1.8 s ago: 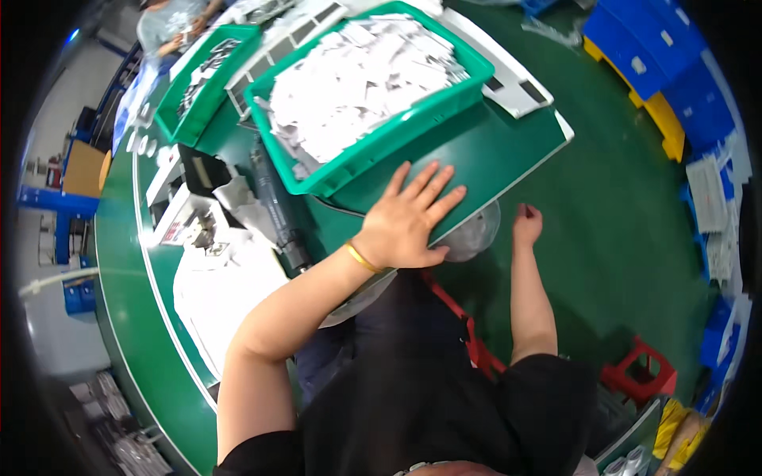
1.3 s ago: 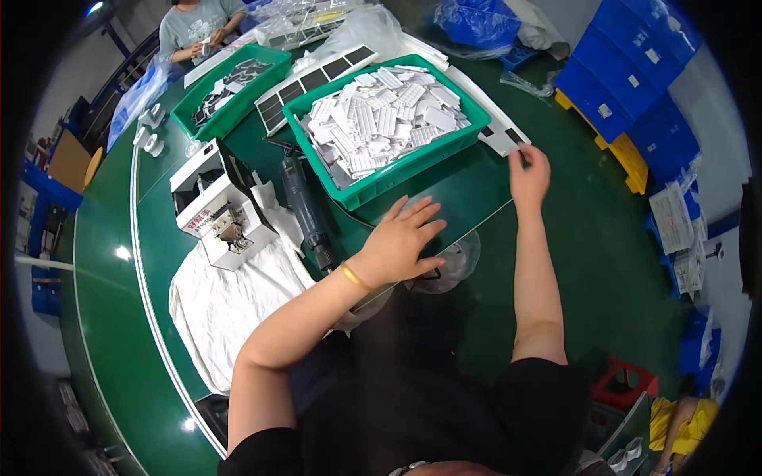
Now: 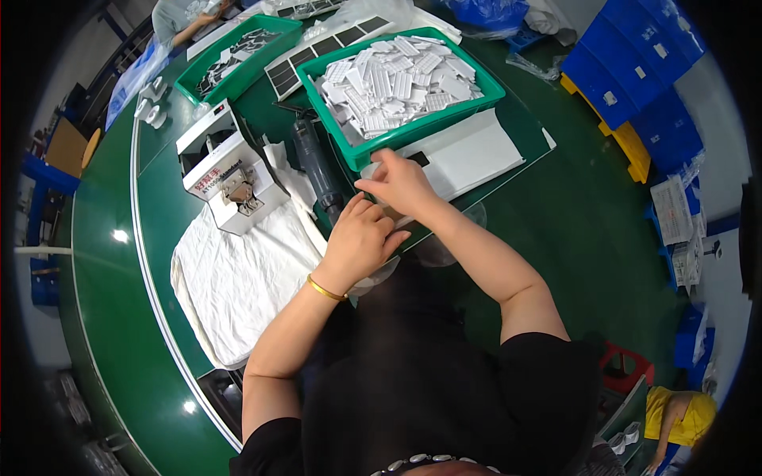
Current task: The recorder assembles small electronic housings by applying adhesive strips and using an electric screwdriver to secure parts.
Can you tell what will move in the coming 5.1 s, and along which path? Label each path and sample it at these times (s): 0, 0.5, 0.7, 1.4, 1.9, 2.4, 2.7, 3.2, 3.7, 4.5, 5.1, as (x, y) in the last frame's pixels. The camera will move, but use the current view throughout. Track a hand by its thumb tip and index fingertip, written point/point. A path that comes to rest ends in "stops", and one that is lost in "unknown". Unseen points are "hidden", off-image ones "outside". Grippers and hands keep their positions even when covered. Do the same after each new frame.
white backing sheet: (455, 161) (455, 161) (461, 158) (447, 165) (439, 167) stops
black adhesive pad: (418, 159) (413, 165) (413, 165) (410, 43) (409, 30) (356, 156) (363, 163) (387, 221) (367, 248) (361, 245) (359, 233)
small white plastic cover: hidden hidden hidden hidden (416, 77) (348, 207) (354, 229) (362, 236) (367, 233) (362, 231) (356, 223)
left hand: (404, 237)/(391, 230) (410, 196)/(404, 174) (410, 199)/(401, 164) (410, 197)/(403, 164) (397, 223)/(382, 187) (338, 221)/(339, 215) (349, 247)/(335, 227) (364, 260)/(343, 230) (369, 266)/(348, 236) (353, 257)/(343, 237) (348, 246)/(338, 232)
right hand: (362, 185)/(375, 162) (421, 163)/(425, 151) (422, 166)/(426, 154) (418, 93)/(430, 51) (403, 85)/(416, 41) (353, 211)/(376, 158) (362, 222)/(381, 168) (393, 224)/(404, 196) (375, 243)/(391, 193) (373, 246)/(380, 209) (378, 230)/(374, 214)

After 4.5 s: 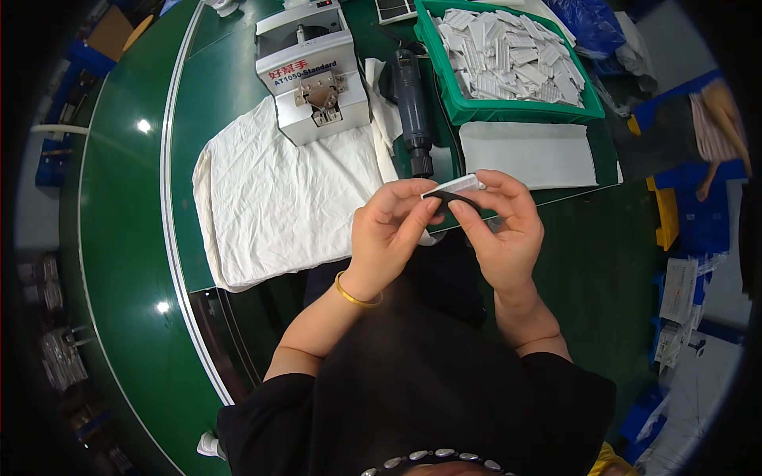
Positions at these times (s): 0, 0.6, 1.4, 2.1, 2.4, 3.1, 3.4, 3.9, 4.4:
black adhesive pad: (452, 201) (452, 187) (445, 191) (445, 188) (449, 180) (430, 207) outside hidden hidden
small white plastic cover: (454, 187) (448, 176) (443, 183) (446, 185) (451, 179) (430, 206) outside hidden hidden
left hand: (433, 209)/(427, 184) (429, 196)/(424, 178) (425, 200)/(422, 182) (429, 190)/(427, 177) (439, 196)/(431, 174) (418, 216)/(418, 195) (373, 210)/(371, 184) (454, 192)/(467, 171) (465, 181)/(475, 163)
right hand: (459, 206)/(483, 171) (467, 191)/(473, 173) (471, 176)/(484, 164) (473, 186)/(463, 167) (474, 179)/(467, 163) (451, 199)/(444, 188) outside (495, 164)/(499, 156) (492, 191)/(497, 185)

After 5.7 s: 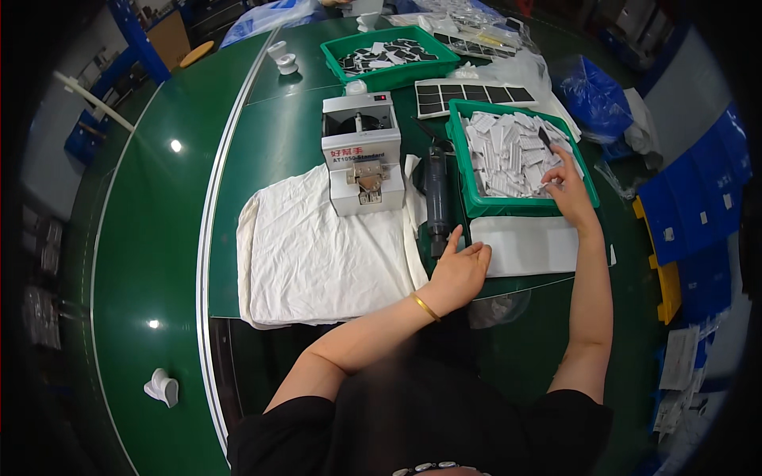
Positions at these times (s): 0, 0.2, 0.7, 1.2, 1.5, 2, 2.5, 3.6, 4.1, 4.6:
black adhesive pad: (545, 140) (557, 135) (471, 191) (473, 229) (454, 257) (445, 263) (446, 262) (465, 243) (485, 227) (500, 219)
small white plastic cover: hidden (551, 189) (474, 252) (442, 264) (437, 262) (445, 260) (445, 261) (454, 243) (469, 233) (482, 222)
left hand: (474, 266)/(483, 248) (483, 263)/(489, 242) (461, 254)/(469, 233) (433, 265)/(436, 250) (436, 280)/(427, 245) (436, 283)/(428, 252) (439, 283)/(431, 253) (439, 262)/(435, 248) (456, 248)/(454, 234) (465, 234)/(462, 222)
right hand: (550, 188)/(551, 146) (544, 194)/(563, 152) (467, 250)/(486, 202) (485, 249)/(497, 229) (466, 263)/(491, 232) (456, 269)/(481, 235) (457, 269)/(481, 237) (469, 253)/(472, 243) (485, 234)/(503, 226) (496, 233)/(514, 230)

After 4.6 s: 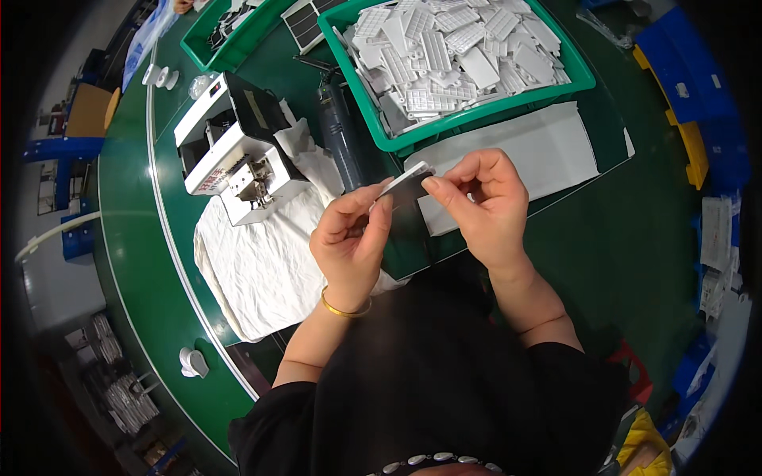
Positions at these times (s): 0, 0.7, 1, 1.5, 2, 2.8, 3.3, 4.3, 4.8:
black adhesive pad: (410, 188) (393, 236) (374, 257) (354, 267) (326, 273) hidden hidden hidden hidden
small white plastic cover: (404, 178) (387, 229) (369, 250) (348, 260) (325, 272) hidden hidden hidden hidden
white toilet-shaped plastic housing: (193, 363) (193, 363) (193, 363) (193, 363) (193, 363) (193, 363) (159, 333) (323, 292) (355, 287)
black electric screwdriver: (343, 137) (343, 137) (343, 137) (343, 137) (343, 137) (343, 137) (343, 137) (343, 137) (375, 149)
left hand: (385, 203)/(376, 188) (370, 253)/(362, 238) (354, 272)/(344, 259) (332, 285)/(324, 273) (317, 294)/(311, 276) (216, 263)/(195, 247) (176, 310)/(161, 300) (340, 327)/(273, 286) (364, 313)/(318, 276)
right hand: (430, 186)/(457, 174) (418, 231)/(440, 226) (399, 249)/(420, 248) (392, 239)/(403, 238) (342, 261)/(341, 253) (213, 61)/(219, 61) (273, 240)/(275, 234) (327, 273)/(325, 250) (354, 152)/(384, 128)

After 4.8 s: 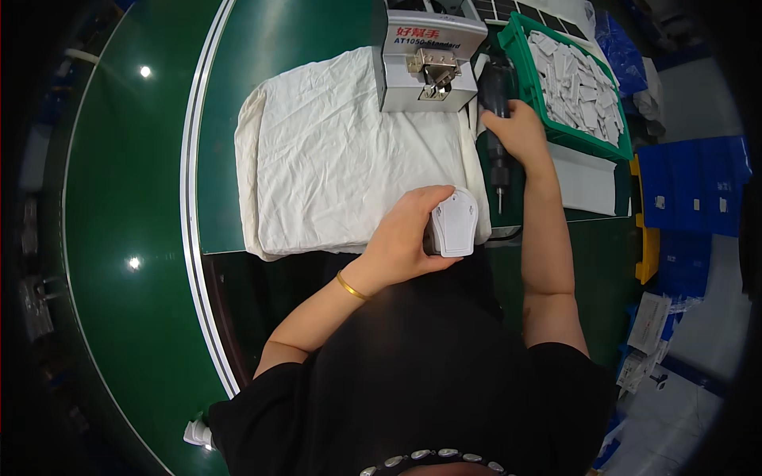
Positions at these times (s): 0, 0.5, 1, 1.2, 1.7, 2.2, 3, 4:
white toilet-shaped plastic housing: (452, 223) (456, 226) (456, 226) (457, 226) (455, 227) (455, 227) (454, 225) (443, 196)
black electric screwdriver: (497, 121) (561, 48) (474, 22) (480, 28) (575, 195) (559, 196) (570, 167) (499, 125)
left hand: (453, 252)/(451, 188) (456, 256)/(470, 220) (458, 263)/(467, 223) (456, 260)/(469, 223) (454, 256)/(467, 221) (454, 255)/(465, 222) (451, 254)/(464, 219) (462, 248)/(419, 149)
right hand: (484, 113)/(501, 112) (554, 16)/outside outside outside (543, 197)/(572, 120) (538, 195)/(564, 125) (561, 157)/(576, 94) (494, 129)/(514, 103)

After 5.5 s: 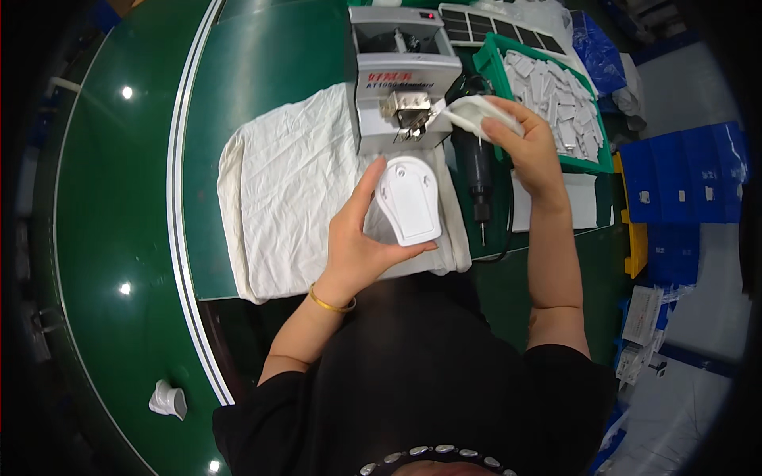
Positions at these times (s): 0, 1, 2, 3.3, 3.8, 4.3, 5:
white toilet-shaped plastic housing: (408, 200) (436, 215) (443, 215) (421, 175) (401, 169) (364, 182) (378, 177)
small white wiping cloth: (479, 115) (471, 167) (494, 79) outside outside outside (442, 212)
left hand: (429, 244)/(381, 159) (438, 253)/(418, 161) (448, 269)/(432, 149) (438, 226)/(394, 132) (427, 215)/(365, 126) (400, 224)/(329, 142) (406, 212)/(340, 141)
right hand: (483, 126)/(481, 101) (471, 160)/(469, 140) (479, 73)/(492, 61) (410, 7)/(397, 4) (393, 13)/outside outside (446, 224)/(413, 214)

